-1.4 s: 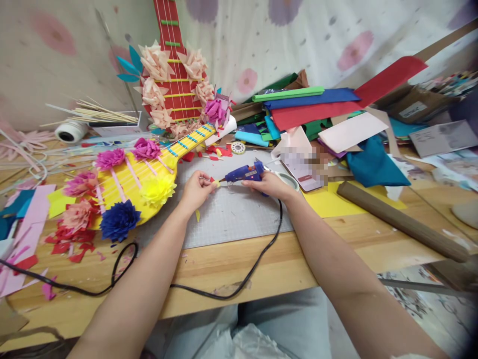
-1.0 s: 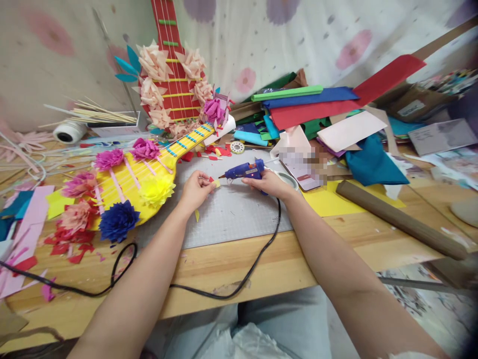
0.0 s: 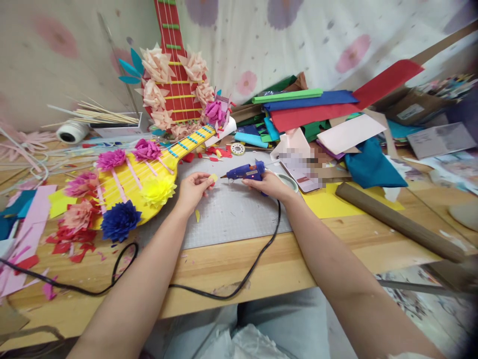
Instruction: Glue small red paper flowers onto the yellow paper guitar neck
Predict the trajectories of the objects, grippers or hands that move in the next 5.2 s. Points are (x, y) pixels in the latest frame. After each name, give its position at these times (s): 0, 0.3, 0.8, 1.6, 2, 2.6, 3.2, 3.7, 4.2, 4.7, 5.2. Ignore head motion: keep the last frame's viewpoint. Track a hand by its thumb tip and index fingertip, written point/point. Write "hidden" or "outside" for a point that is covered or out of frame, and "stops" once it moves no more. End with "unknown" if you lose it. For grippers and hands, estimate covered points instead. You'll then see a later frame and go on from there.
blue hot glue gun: (247, 173) (247, 166) (246, 169) (243, 161) stops
small yellow paper petal: (214, 178) (204, 173) (206, 170) (195, 168) (195, 157) (179, 165) (175, 165) (175, 165) (172, 166) (172, 167) hidden
left hand: (217, 179)/(211, 177) (206, 172)/(201, 173) (206, 173)/(204, 171) (197, 171)/(198, 170) (200, 178)/(200, 174) (202, 190)/(209, 193) (203, 190)/(210, 193) (201, 188)/(208, 191) (200, 188)/(207, 190) (197, 186)/(204, 189) (197, 184)/(201, 177)
right hand: (242, 181)/(247, 185) (239, 171)/(245, 171) (251, 180)/(261, 172) (196, 169)/(200, 170) (200, 159)/(199, 159) (185, 165)/(184, 165) (182, 166)/(182, 164) (181, 159)/(177, 161) (177, 170)/(175, 166) (187, 172)/(186, 166) (237, 189)/(248, 197)

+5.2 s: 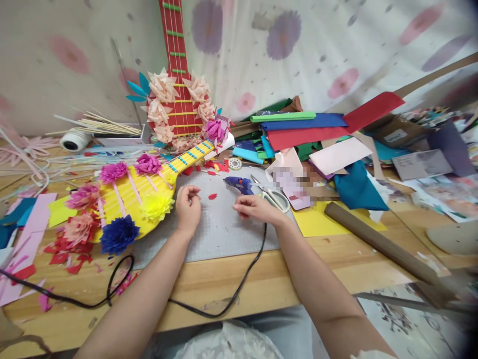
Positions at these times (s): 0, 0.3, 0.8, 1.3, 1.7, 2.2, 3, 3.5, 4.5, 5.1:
blue hot glue gun: (240, 184) (244, 188) (254, 175) (260, 174) (259, 175) (258, 177) (255, 178) (260, 177) (260, 177) hidden
pile of red paper petals: (217, 168) (217, 168) (224, 165) (228, 184) (227, 185) (230, 187) (236, 200) stops
left hand: (195, 199)/(199, 192) (213, 186)/(218, 178) (223, 168)/(222, 161) (227, 181)/(228, 183) (231, 174)/(222, 165) (227, 186)/(222, 176) (202, 198)/(215, 187) (217, 202)/(224, 201) (211, 188)/(222, 183) (215, 184)/(217, 182)
right hand: (233, 207)/(242, 214) (250, 195)/(259, 196) (246, 184)/(247, 185) (250, 182)/(250, 182) (251, 183)/(250, 182) (250, 184)/(248, 183) (248, 185)/(249, 185) (252, 183)/(253, 183) (252, 183)/(253, 183) unknown

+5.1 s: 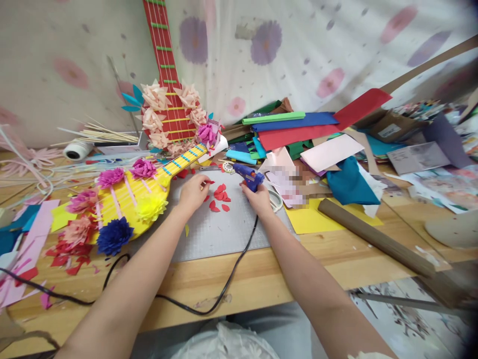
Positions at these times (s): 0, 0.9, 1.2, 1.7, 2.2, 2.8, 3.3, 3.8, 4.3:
small red paper petal: (210, 182) (208, 191) (206, 190) (222, 189) (222, 188) (221, 189) (211, 191) stops
left hand: (208, 185)/(211, 184) (207, 193)/(208, 192) (205, 190)/(202, 184) (222, 197)/(221, 190) (224, 192)/(221, 191) (225, 201)/(221, 181) (216, 190)/(213, 191) (209, 190)/(206, 190) (210, 191)/(207, 190)

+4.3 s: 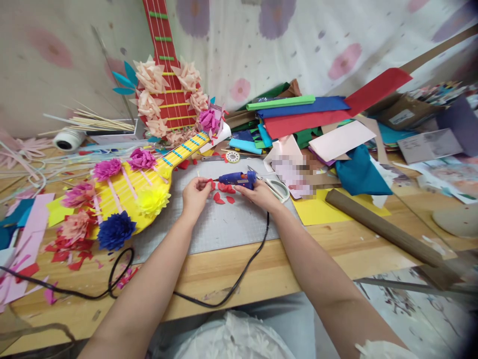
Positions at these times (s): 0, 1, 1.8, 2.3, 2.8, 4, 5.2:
small red paper petal: (211, 183) (212, 183) (207, 176) (202, 176) (201, 174) (176, 179) (174, 173)
left hand: (214, 183)/(210, 182) (215, 184)/(212, 183) (209, 178)/(205, 178) (205, 177)/(201, 178) (203, 175)/(200, 176) (197, 178)/(195, 179) (197, 180)/(196, 177)
right hand: (234, 186)/(236, 189) (234, 185)/(237, 190) (235, 175)/(242, 180) (236, 178)/(246, 176) (208, 181)/(211, 179) (178, 180)/(176, 180) (175, 168)/(173, 174)

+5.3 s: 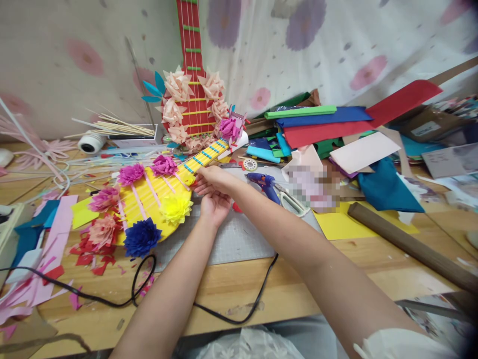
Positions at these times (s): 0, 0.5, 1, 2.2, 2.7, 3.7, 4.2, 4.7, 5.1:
small red paper petal: hidden hidden hidden (219, 188) (225, 187) (227, 187) (228, 188) (227, 188) (231, 186)
left hand: (216, 186)/(217, 184) (214, 186)/(213, 184) (225, 194)/(226, 187) (213, 189)/(216, 185) (226, 186)/(225, 187) (227, 186)/(226, 187) (228, 186)/(226, 188) (230, 187)/(228, 188) (232, 186)/(229, 186)
right hand: (194, 172)/(194, 181) (205, 177)/(204, 179) (256, 210)/(257, 214) (263, 188)/(265, 188) (254, 197)/(252, 195) (253, 198)/(253, 193) (254, 197)/(253, 193) (255, 195)/(254, 193) (255, 186)/(259, 187)

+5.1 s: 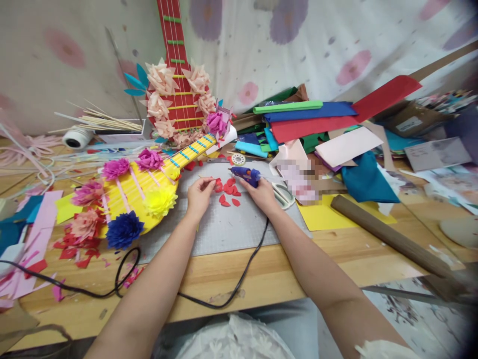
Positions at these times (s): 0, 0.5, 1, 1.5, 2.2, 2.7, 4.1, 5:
small red paper petal: (217, 181) (216, 179) (209, 175) (193, 167) (178, 168) (178, 165) hidden hidden
left hand: (217, 180)/(215, 180) (216, 180)/(210, 181) (211, 180)/(206, 179) (210, 183)/(208, 180) (213, 186)/(211, 181) (213, 186)/(211, 181) (205, 185)/(208, 179) (213, 183)/(206, 173)
right hand: (240, 180)/(246, 181) (246, 190)/(256, 192) (209, 177)/(212, 176) (194, 169)/(194, 169) (182, 173)/(179, 170) (178, 162)/(178, 163) (248, 186)/(258, 183) (246, 194)/(260, 199)

